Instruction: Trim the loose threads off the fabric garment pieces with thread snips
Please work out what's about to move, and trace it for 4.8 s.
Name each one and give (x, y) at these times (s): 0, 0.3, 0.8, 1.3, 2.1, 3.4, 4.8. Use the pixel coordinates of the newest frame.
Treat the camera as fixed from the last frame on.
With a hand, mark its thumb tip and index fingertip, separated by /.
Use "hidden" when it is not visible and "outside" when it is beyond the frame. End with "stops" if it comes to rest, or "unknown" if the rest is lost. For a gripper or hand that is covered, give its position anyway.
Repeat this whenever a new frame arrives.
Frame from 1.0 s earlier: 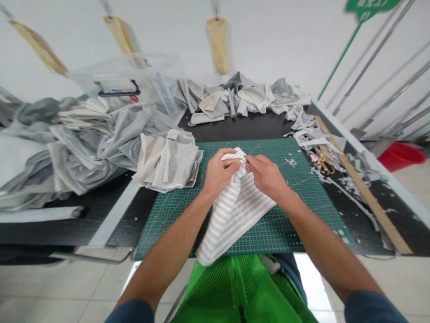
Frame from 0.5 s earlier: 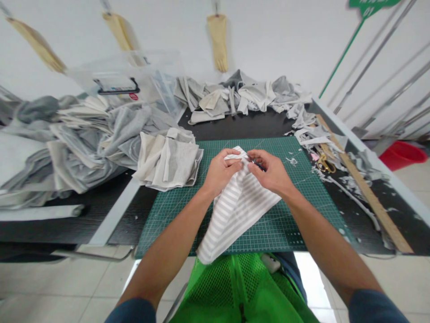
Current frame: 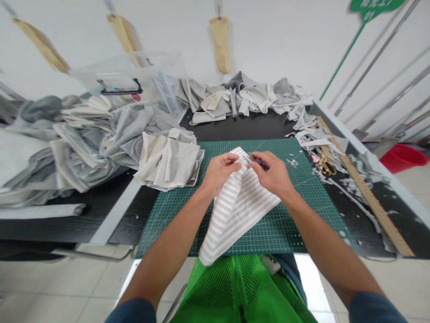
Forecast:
black thread snips: (259, 162) (254, 164) (254, 164) (253, 163) (273, 158) (254, 163) (258, 164)
left hand: (244, 167)/(240, 161) (245, 164)/(246, 160) (246, 164)/(248, 160) (246, 165)/(246, 159) (246, 176)/(247, 169) (244, 171)/(245, 161) (245, 171)/(245, 161)
right hand: (252, 164)/(249, 157) (250, 166)/(245, 157) (251, 165)/(245, 157) (251, 164)/(244, 159) (257, 158)/(259, 161) (250, 166)/(245, 161) (252, 165)/(249, 160)

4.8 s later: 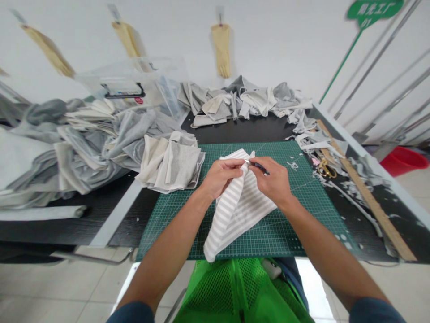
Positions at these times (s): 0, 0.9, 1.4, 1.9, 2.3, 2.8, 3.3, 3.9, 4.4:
grey and white striped fabric piece: (239, 205) (245, 200) (242, 197) (242, 196) (243, 198) (245, 198) (246, 198) (244, 200) (243, 201)
black thread snips: (258, 167) (274, 161) (279, 161) (282, 154) (264, 159) (281, 158) (270, 162) (258, 166) (259, 165)
left hand: (245, 174)/(246, 164) (240, 185)/(240, 182) (234, 169)/(228, 163) (238, 165)/(233, 162) (240, 166)/(238, 157) (233, 164)/(237, 161) (241, 167)/(238, 161) (239, 168)/(237, 155) (240, 170)/(240, 155)
right hand: (253, 167)/(249, 162) (263, 158)/(267, 162) (259, 163)/(267, 167) (270, 154)/(273, 147) (259, 164)/(257, 149) (261, 164)/(264, 163) unknown

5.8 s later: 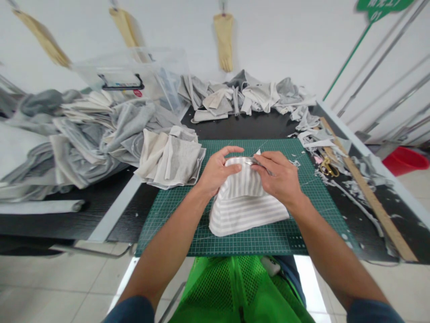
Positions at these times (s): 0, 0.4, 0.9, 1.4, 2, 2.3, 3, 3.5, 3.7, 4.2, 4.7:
black thread snips: (259, 165) (259, 164) (259, 164) (264, 165) (268, 166) (270, 170) (276, 168) (273, 173) (272, 172) (270, 172) (261, 165)
left hand: (246, 167)/(242, 152) (246, 165)/(241, 152) (247, 165)/(242, 152) (249, 168)/(245, 154) (246, 168)/(242, 155) (250, 172)/(249, 158) (250, 172)/(248, 158) (252, 174)/(253, 161) (253, 174)/(252, 161) (253, 174)/(250, 159) (245, 166)/(240, 155)
right hand: (256, 166)/(251, 159) (256, 165)/(251, 158) (255, 166)/(250, 160) (254, 167)/(253, 157) (258, 168)/(254, 162) (260, 175)/(256, 170) (265, 173)/(262, 168) (263, 178)/(258, 174) (261, 177)/(257, 174) (259, 176)/(257, 173) (256, 168)/(253, 160)

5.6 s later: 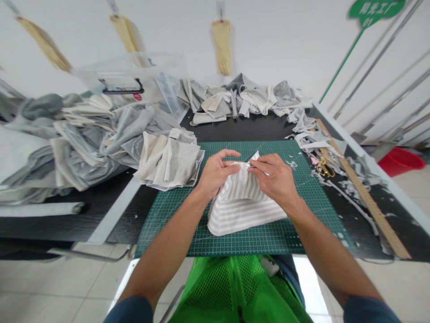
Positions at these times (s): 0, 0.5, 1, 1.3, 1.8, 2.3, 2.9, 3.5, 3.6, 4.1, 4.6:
right hand: (252, 168)/(246, 164) (251, 169)/(246, 164) (251, 169)/(245, 166) (248, 172)/(249, 162) (252, 169)/(250, 161) (245, 174)/(244, 165) (245, 172)/(246, 167) (246, 172)/(247, 169) (246, 172)/(247, 168) (248, 170)/(249, 167) (245, 174)/(248, 168)

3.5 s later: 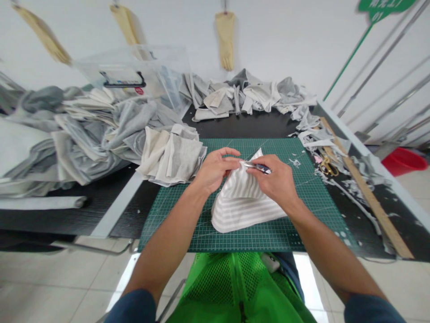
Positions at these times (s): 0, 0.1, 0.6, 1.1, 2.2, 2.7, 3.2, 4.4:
black thread snips: (258, 167) (258, 167) (262, 166) (258, 168) (260, 168) (267, 167) (269, 163) (262, 165)
left hand: (243, 167)/(239, 156) (243, 167)/(239, 156) (244, 167)/(240, 157) (245, 169)/(241, 156) (246, 169)/(242, 157) (245, 177)/(245, 167) (241, 167)/(229, 166) (239, 166)/(238, 153)
right hand: (250, 169)/(251, 166) (250, 169)/(251, 165) (252, 167)/(253, 164) (249, 171)/(251, 165) (253, 168)/(252, 166) (254, 168)/(254, 171) (256, 167)/(259, 160) (257, 166)/(251, 158)

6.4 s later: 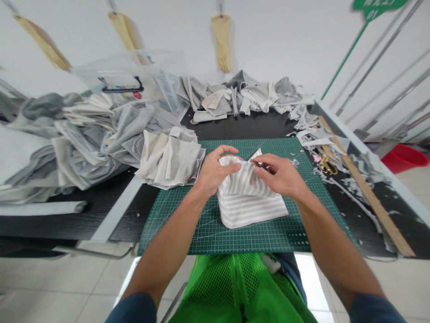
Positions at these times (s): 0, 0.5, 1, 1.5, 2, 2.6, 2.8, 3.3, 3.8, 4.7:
right hand: (254, 169)/(251, 164) (251, 174)/(249, 161) (253, 170)/(250, 154) (252, 170)/(249, 163) (252, 171)/(249, 164) (251, 169)/(251, 160) (252, 169)/(250, 162) (251, 170)/(248, 165) stops

